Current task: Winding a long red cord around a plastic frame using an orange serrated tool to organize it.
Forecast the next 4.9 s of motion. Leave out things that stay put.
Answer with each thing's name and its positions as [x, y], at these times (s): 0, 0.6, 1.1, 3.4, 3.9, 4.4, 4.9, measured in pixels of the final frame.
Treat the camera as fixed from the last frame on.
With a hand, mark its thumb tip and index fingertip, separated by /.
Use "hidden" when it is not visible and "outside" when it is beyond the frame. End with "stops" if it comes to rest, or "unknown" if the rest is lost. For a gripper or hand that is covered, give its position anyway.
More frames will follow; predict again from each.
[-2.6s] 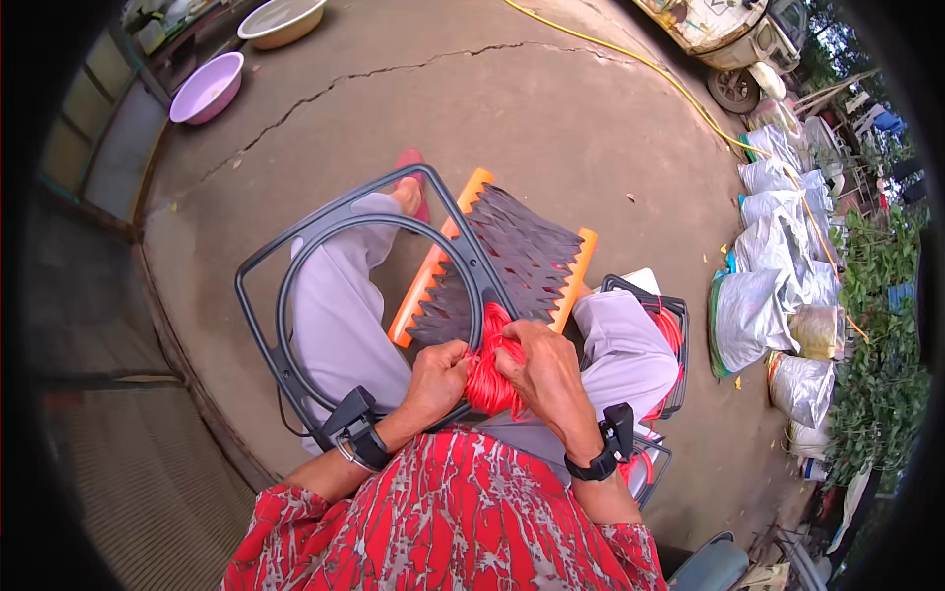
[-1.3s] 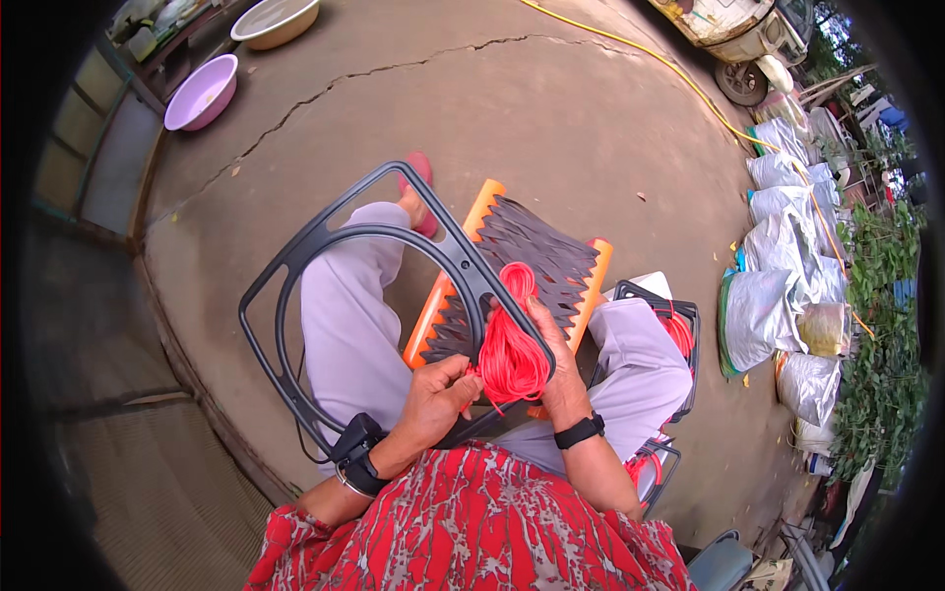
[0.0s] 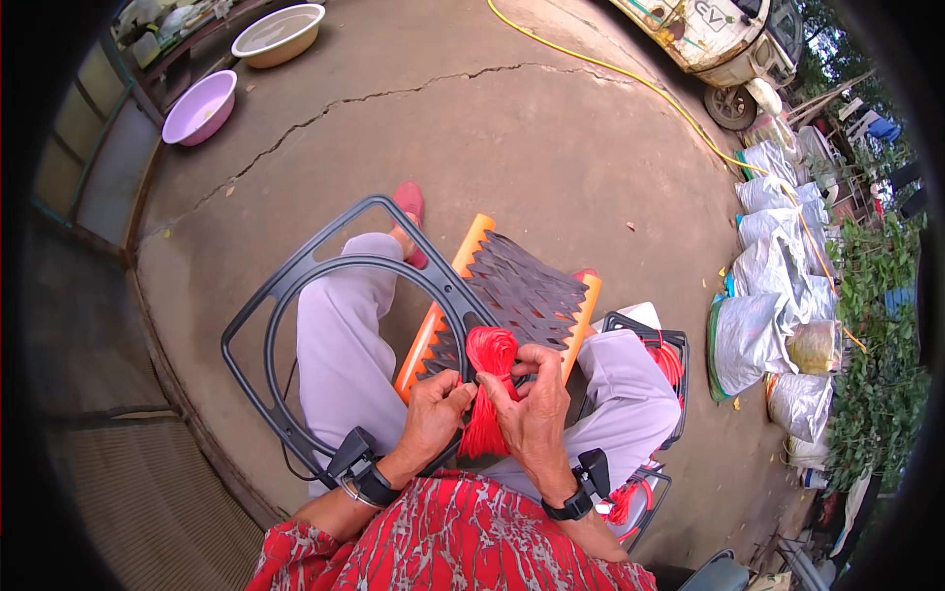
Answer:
bundle of red cord: [489, 387] [491, 394] [497, 379] [500, 388] [487, 400] [474, 399] [475, 403]
left hand: [471, 386]/[465, 402] [470, 385]/[462, 402] [473, 382]/[466, 400] [474, 412]/[480, 416] [466, 404]/[473, 407] [453, 395]/[459, 400] [455, 399]/[464, 401]
right hand: [484, 380]/[523, 355] [503, 408]/[506, 374] [521, 354]/[528, 334] [491, 403]/[502, 377] [476, 401]/[488, 379] [464, 418]/[467, 393] [485, 432]/[500, 372]

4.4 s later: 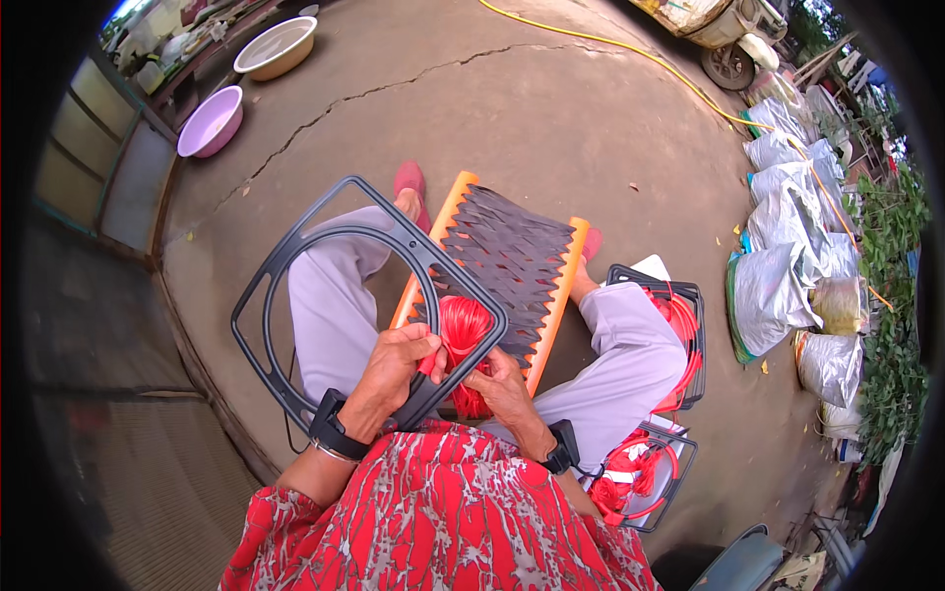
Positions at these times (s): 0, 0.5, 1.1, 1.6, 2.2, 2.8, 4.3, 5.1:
dark gray plastic frame with round opening: [356, 316] [358, 317] [370, 310] [372, 314] [390, 311] [398, 313] [380, 321] [376, 319]
bundle of red cord: [465, 349] [462, 349] [498, 348] [599, 376] [488, 278] [432, 284] [468, 308] [461, 347]
left hand: [438, 339]/[445, 345] [441, 344]/[450, 346] [463, 343]/[472, 349] [470, 346]/[477, 350] [496, 359]/[498, 354] [491, 350]/[501, 376] [462, 344]/[468, 363] [460, 346]/[465, 357]
right hand: [456, 367]/[458, 343] [473, 378]/[487, 317] [491, 359]/[515, 328] [621, 379]/[645, 356] [432, 303]/[500, 227] [451, 311]/[423, 291] [485, 363]/[498, 359] [475, 377]/[474, 346]

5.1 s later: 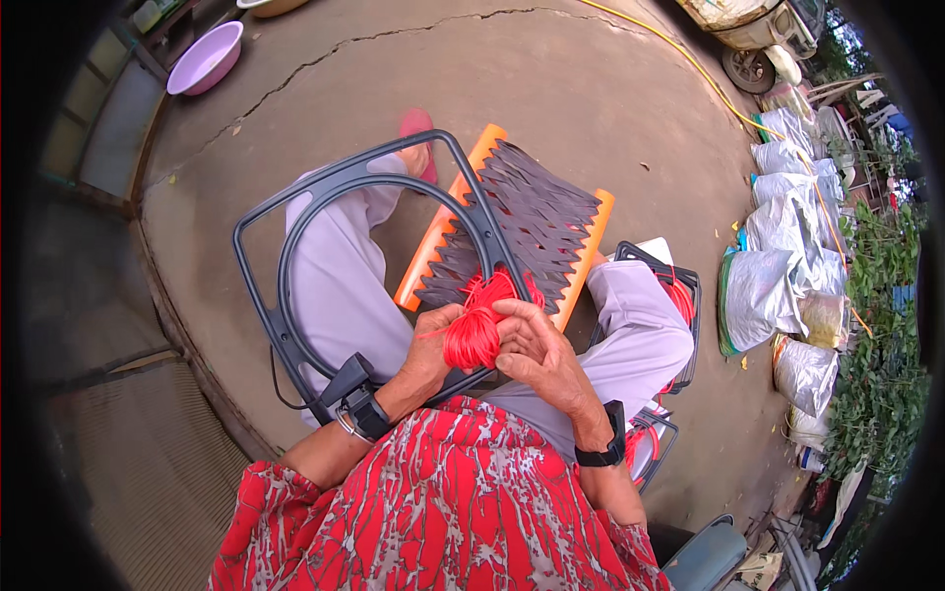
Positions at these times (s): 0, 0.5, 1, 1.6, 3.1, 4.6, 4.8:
bundle of red cord: [484, 318] [552, 301] [607, 369] [520, 299] [497, 190] [458, 264] [458, 264]
left hand: [475, 313]/[480, 326] [470, 312]/[477, 327] [481, 324]/[488, 326] [505, 349]/[504, 342] [491, 350]/[493, 372] [466, 324]/[472, 349] [462, 319]/[470, 340]
right hand: [499, 352]/[497, 317] [558, 303]/[558, 272] [634, 346]/[608, 334] [563, 279]/[519, 256] [523, 171]/[519, 138] [555, 318]/[561, 301] [497, 342]/[516, 312]

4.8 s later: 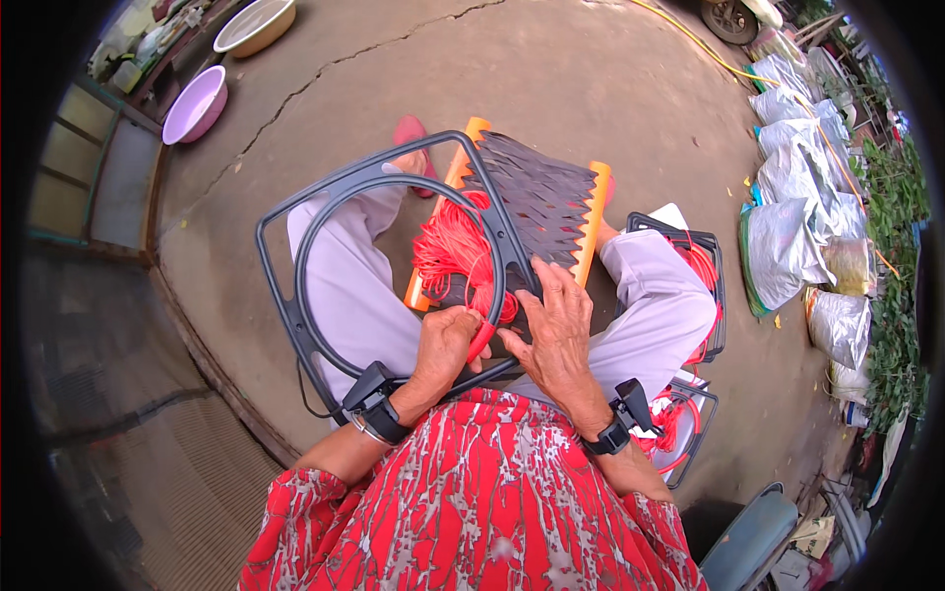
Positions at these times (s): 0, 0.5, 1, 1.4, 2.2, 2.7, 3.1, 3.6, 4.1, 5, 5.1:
dark gray plastic frame with round opening: [399, 276] [391, 278] [388, 276] [388, 271] [384, 269] [391, 276] [401, 276] [406, 277] [419, 280] [376, 273] [377, 273]
bundle of red cord: [462, 259] [486, 276] [482, 304] [526, 299] [614, 381] [629, 369] [599, 364] [470, 264] [452, 239] [477, 242] [477, 242]
left hand: [475, 311]/[486, 331] [471, 305]/[480, 326] [476, 298]/[484, 311] [473, 293]/[485, 308] [489, 306]/[488, 314] [497, 321]/[492, 323] [510, 327]/[497, 332] [494, 321]/[502, 332] [513, 324]/[518, 348] [466, 276]/[475, 295] [466, 276]/[475, 295]
right hand: [512, 329]/[527, 297] [523, 328]/[535, 321] [490, 344]/[498, 286] [508, 335]/[510, 292] [609, 371]/[597, 368] [626, 355]/[610, 349] [614, 359]/[578, 354] [450, 297]/[454, 226] [461, 268]/[439, 259] [485, 312]/[508, 295] [482, 311]/[507, 295]

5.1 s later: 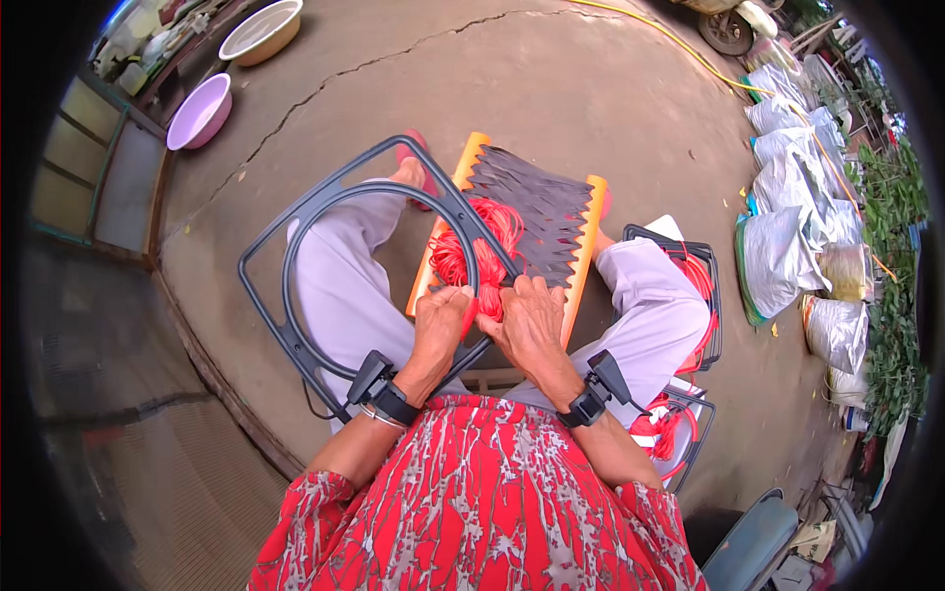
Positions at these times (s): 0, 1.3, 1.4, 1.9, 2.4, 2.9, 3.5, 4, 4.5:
dark gray plastic frame with round opening: [381, 282] [387, 278] [387, 278] [394, 276] [397, 279] [404, 284] [413, 287] [403, 280] [384, 289]
bundle of red cord: [478, 254] [530, 292] [582, 298] [589, 363] [620, 342] [527, 320] [457, 255] [468, 277] [481, 274]
left hand: [467, 287]/[475, 305] [471, 296]/[486, 313] [472, 295]/[486, 316] [484, 310]/[491, 316] [497, 320]/[494, 326] [501, 327]/[499, 330] [501, 322]/[511, 345] [494, 307]/[504, 335] [470, 302]/[477, 328]
right hand: [482, 321]/[506, 305] [521, 313]/[528, 271] [622, 293]/[581, 275] [604, 342]/[582, 339] [659, 340]/[622, 314] [558, 324]/[511, 309] [476, 291]/[450, 280] [562, 305]/[556, 295] [490, 339]/[515, 319]

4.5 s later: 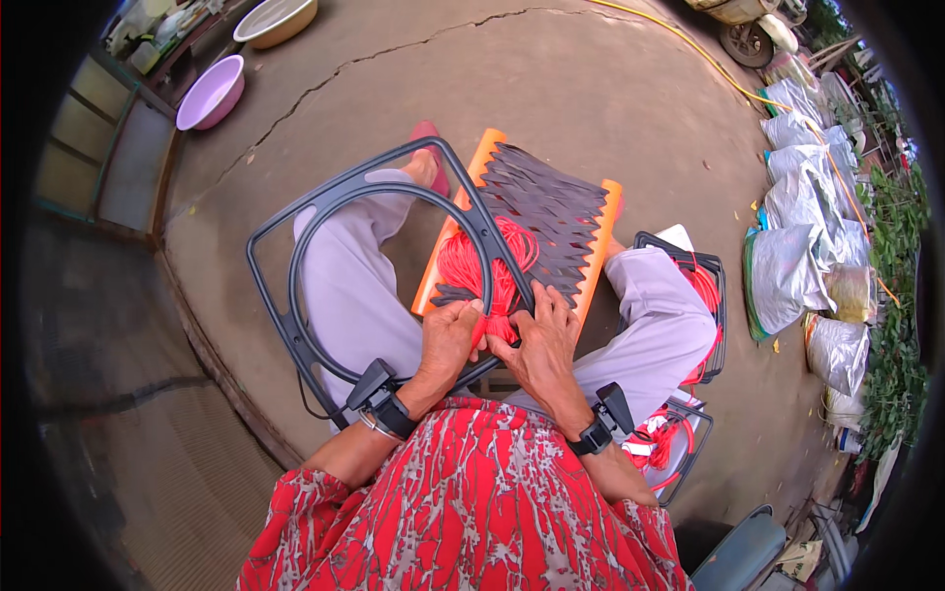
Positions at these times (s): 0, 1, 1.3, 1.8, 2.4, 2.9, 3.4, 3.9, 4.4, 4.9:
dark gray plastic frame with round opening: [390, 284] [399, 282] [397, 285] [401, 284] [405, 282] [409, 284] [401, 274] [408, 279] [398, 256] [391, 263]
bundle of red cord: [490, 273] [505, 356] [480, 326] [549, 311] [598, 338] [596, 345] [585, 356] [582, 352] [587, 318] [563, 303]
left hand: [477, 301]/[483, 328] [485, 306]/[488, 327] [486, 320]/[493, 309] [484, 310]/[490, 335] [504, 326]/[500, 328] [508, 340]/[505, 346] [507, 318]/[504, 319] [509, 314]/[516, 321] [500, 280]/[515, 291] [497, 262]/[512, 266]
right hand: [495, 340]/[521, 322] [510, 361]/[519, 354] [471, 369]/[494, 296] [526, 326]/[526, 307] [616, 311]/[598, 304] [615, 317]/[595, 312] [606, 330]/[582, 324] [579, 324]/[582, 320] [584, 298]/[586, 292] [558, 272]/[567, 256]

